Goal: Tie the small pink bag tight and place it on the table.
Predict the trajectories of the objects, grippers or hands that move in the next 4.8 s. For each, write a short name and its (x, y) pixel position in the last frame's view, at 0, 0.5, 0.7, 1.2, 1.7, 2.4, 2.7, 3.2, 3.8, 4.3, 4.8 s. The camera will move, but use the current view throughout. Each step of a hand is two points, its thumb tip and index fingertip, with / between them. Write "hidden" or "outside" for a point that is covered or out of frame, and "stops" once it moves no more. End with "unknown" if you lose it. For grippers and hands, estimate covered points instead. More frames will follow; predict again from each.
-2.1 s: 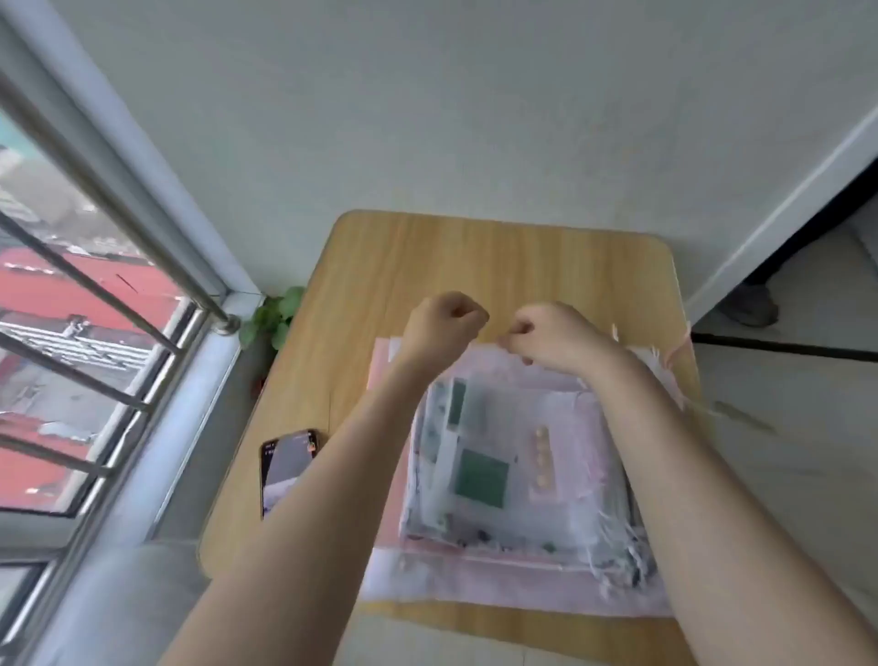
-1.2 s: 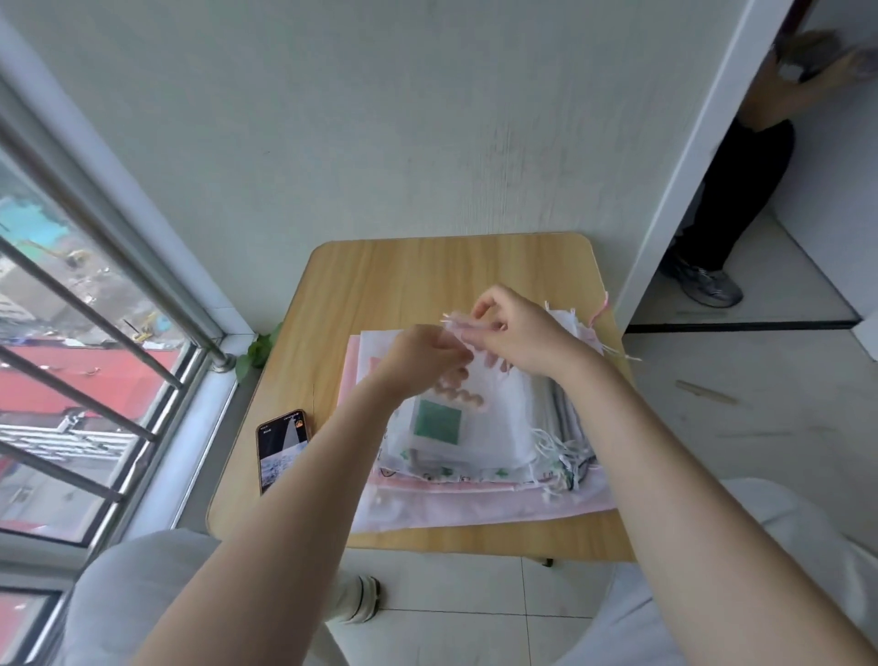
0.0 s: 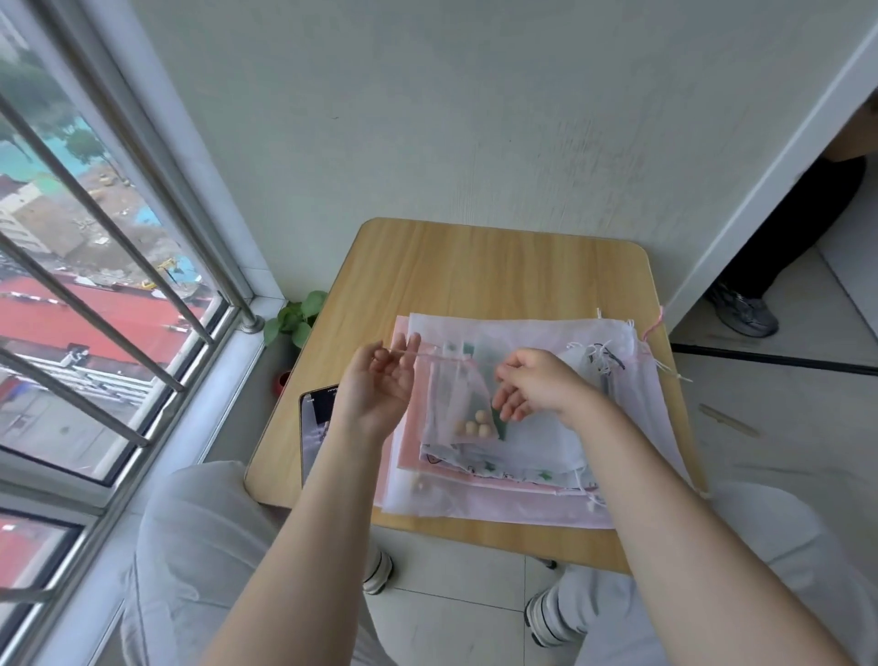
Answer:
small pink drawstring bag with beads: (464, 402) (472, 429) (471, 437) (461, 431) (460, 418) (439, 325) (452, 375) (451, 378) (455, 381) (454, 384) (455, 394)
left hand: (391, 345)/(386, 358) (391, 358)/(385, 365) (397, 360)/(393, 369) (420, 337)/(430, 335) (455, 363)/(458, 370) (432, 299)/(444, 308) (456, 380)/(462, 391) (453, 387)/(456, 396) (447, 382)/(455, 383) (448, 382)/(449, 398) (467, 378)/(469, 399)
right hand: (500, 368)/(500, 380) (505, 332)/(516, 343) (496, 351)/(505, 353) (445, 361)/(442, 375) (458, 342)/(453, 347) (467, 316)/(465, 320) (473, 390)/(470, 400) (472, 384)/(469, 401) (452, 358)/(477, 365) (469, 348)/(487, 361) (445, 333)/(452, 351)

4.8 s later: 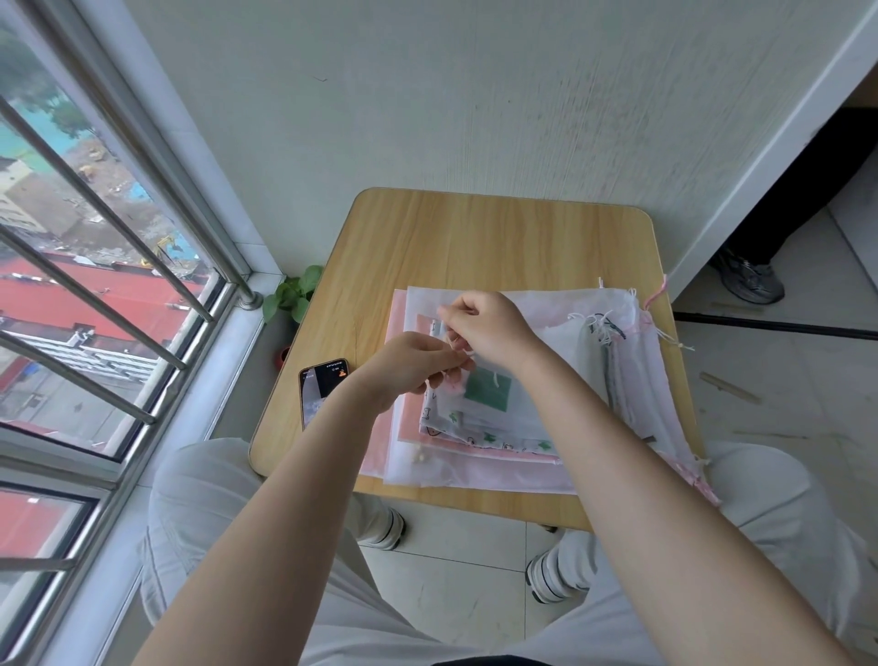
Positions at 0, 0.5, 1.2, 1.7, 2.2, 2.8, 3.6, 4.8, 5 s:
small pink drawstring bag with beads: (454, 368) (454, 355) (444, 346) (448, 341) (448, 346) (449, 354) (448, 351) (444, 343) (443, 343)
left hand: (466, 353)/(468, 373) (454, 346)/(461, 360) (450, 344)/(451, 357) (453, 359)/(450, 356) (451, 363)/(445, 343) (434, 349)/(439, 346) (446, 349)/(450, 351) (437, 362)/(439, 365) (425, 358)/(426, 367)
right hand: (443, 307)/(450, 326) (461, 341)/(467, 340) (453, 349)/(465, 363) (464, 349)/(467, 362) (454, 342)/(455, 336) (452, 348)/(452, 347) (452, 355)/(457, 362) (470, 320)/(488, 333) (480, 323)/(497, 329)

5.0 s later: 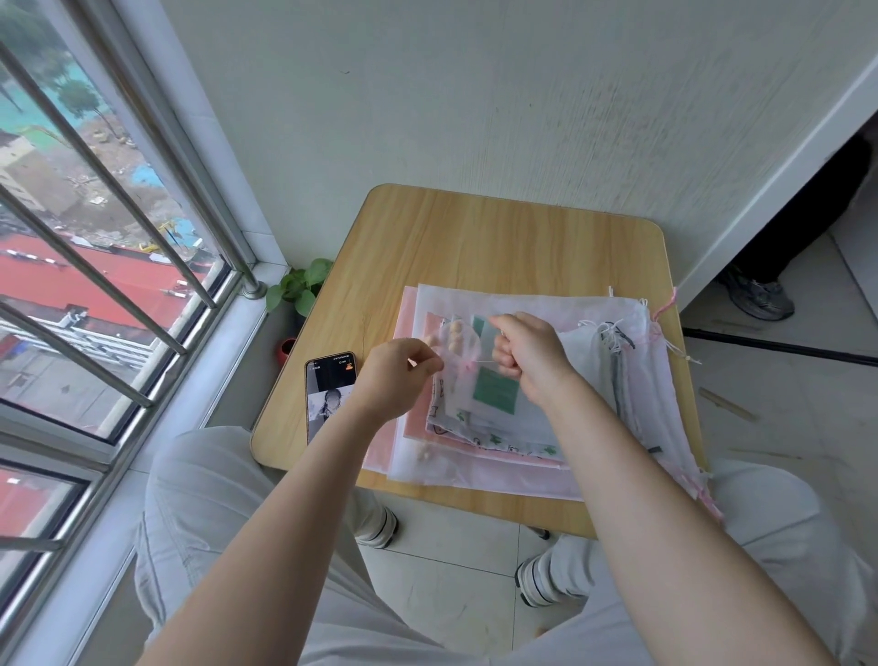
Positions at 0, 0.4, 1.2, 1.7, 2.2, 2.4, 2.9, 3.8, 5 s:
left hand: (436, 356)/(436, 366) (445, 345)/(450, 358) (467, 352)/(462, 366) (449, 348)/(458, 359) (457, 349)/(458, 360) (453, 343)/(447, 354) (455, 343)/(440, 338) (457, 353)/(450, 353) (457, 344)/(456, 356)
right hand: (493, 324)/(510, 331) (455, 366)/(463, 356) (451, 328)/(454, 316) (459, 347)/(453, 341) (464, 342)/(460, 345) (468, 340)/(463, 342) (455, 349)/(463, 339) (464, 345)/(471, 341) (474, 339)/(464, 341)

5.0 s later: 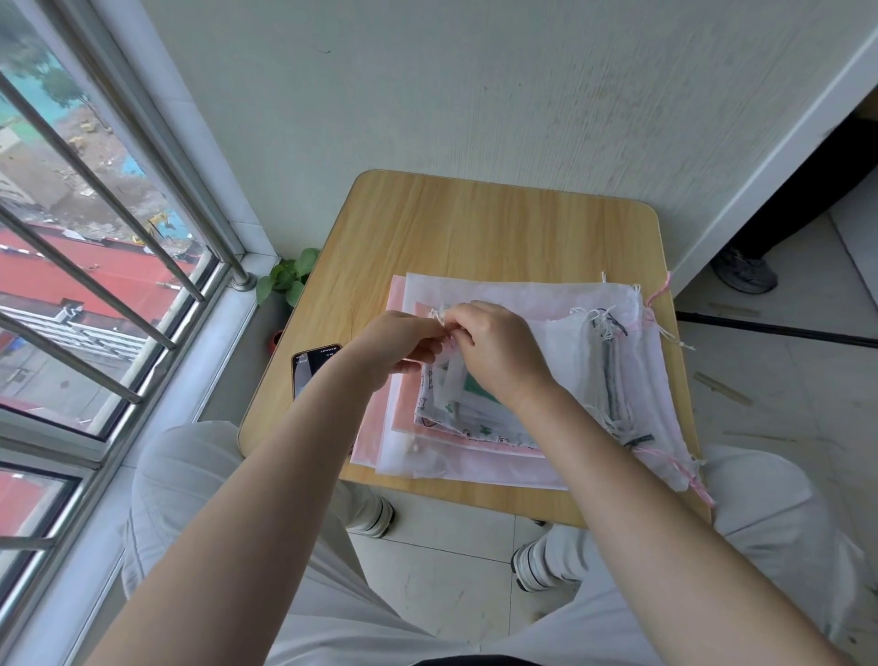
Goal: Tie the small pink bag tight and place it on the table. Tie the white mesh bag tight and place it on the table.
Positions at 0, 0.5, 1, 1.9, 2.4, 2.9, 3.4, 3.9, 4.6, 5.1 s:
small pink drawstring bag with beads: (440, 327) (436, 325) (441, 325) (438, 323) (445, 310) (470, 225) (469, 193) stops
white mesh bag with green packet: (512, 406) (512, 406) (512, 406) (512, 406) (512, 406) (512, 406) (512, 406) (523, 381) (444, 388) (422, 390)
left hand: (444, 334)/(443, 345) (443, 334)/(441, 347) (434, 337)/(434, 335) (431, 344)/(430, 350) (454, 320)/(447, 304) (449, 223)/(445, 226) (515, 275)/(508, 280) (490, 308)/(492, 308) (402, 280)/(416, 301) (327, 311)/(325, 309)
right hand: (462, 328)/(451, 330) (448, 328)/(452, 333) (452, 329)/(447, 341) (463, 345)/(457, 342) (461, 288)/(455, 287) (486, 223)/(487, 225) (513, 253)/(520, 266) (578, 305)/(567, 306) (461, 315)/(462, 319) (486, 281)/(502, 287)

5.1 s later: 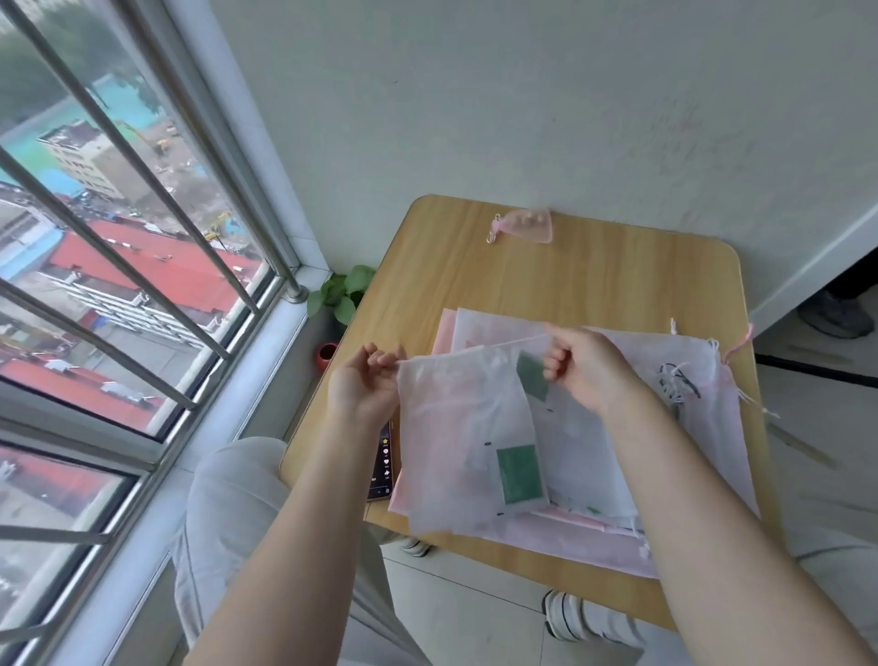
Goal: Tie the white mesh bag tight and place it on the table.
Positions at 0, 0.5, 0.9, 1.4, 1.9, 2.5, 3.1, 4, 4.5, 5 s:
white mesh bag with green packet: (466, 439) (481, 453) (486, 443) (490, 445) (482, 450) (482, 456) (485, 456) (490, 451) (479, 451) (481, 450)
left hand: (375, 347)/(374, 348) (381, 330)/(395, 343) (439, 354)/(412, 368) (419, 322)/(417, 328) (450, 336)/(461, 349) (500, 345)/(508, 369) (484, 332)/(505, 360) (487, 367)/(488, 352) (473, 354)/(475, 345) (475, 356)/(469, 357)
right hand: (542, 329)/(560, 338) (539, 325)/(557, 336) (497, 343)/(518, 357) (487, 374)/(514, 388) (480, 379)/(499, 383) (486, 303)/(488, 320) (494, 310)/(487, 316) (501, 340)/(491, 334) (476, 362)/(474, 358) (498, 344)/(500, 350)

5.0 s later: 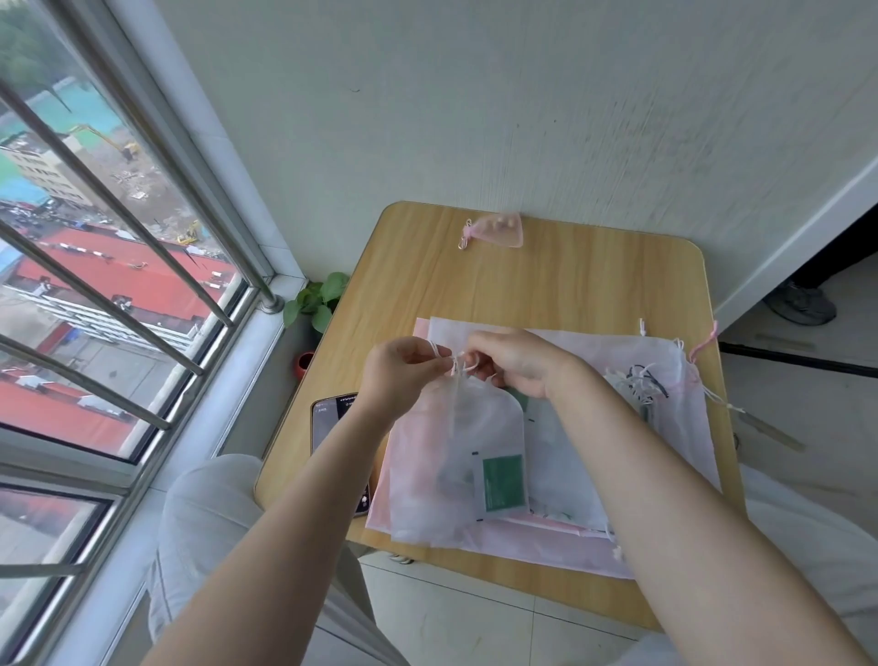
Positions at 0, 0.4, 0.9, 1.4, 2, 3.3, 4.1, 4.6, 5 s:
left hand: (447, 367)/(440, 369) (426, 354)/(426, 371) (409, 369)/(405, 353) (443, 371)/(405, 379) (456, 363)/(452, 380) (443, 363)/(448, 370) (458, 375)/(445, 368) (451, 375)/(438, 368) (454, 374)/(452, 370)
right hand: (469, 354)/(471, 361) (488, 319)/(514, 327) (469, 382)/(478, 382) (458, 384)/(486, 397) (446, 378)/(489, 384) (464, 363)/(467, 353) (453, 368)/(460, 363) (461, 361)/(456, 370) (452, 365)/(453, 383)

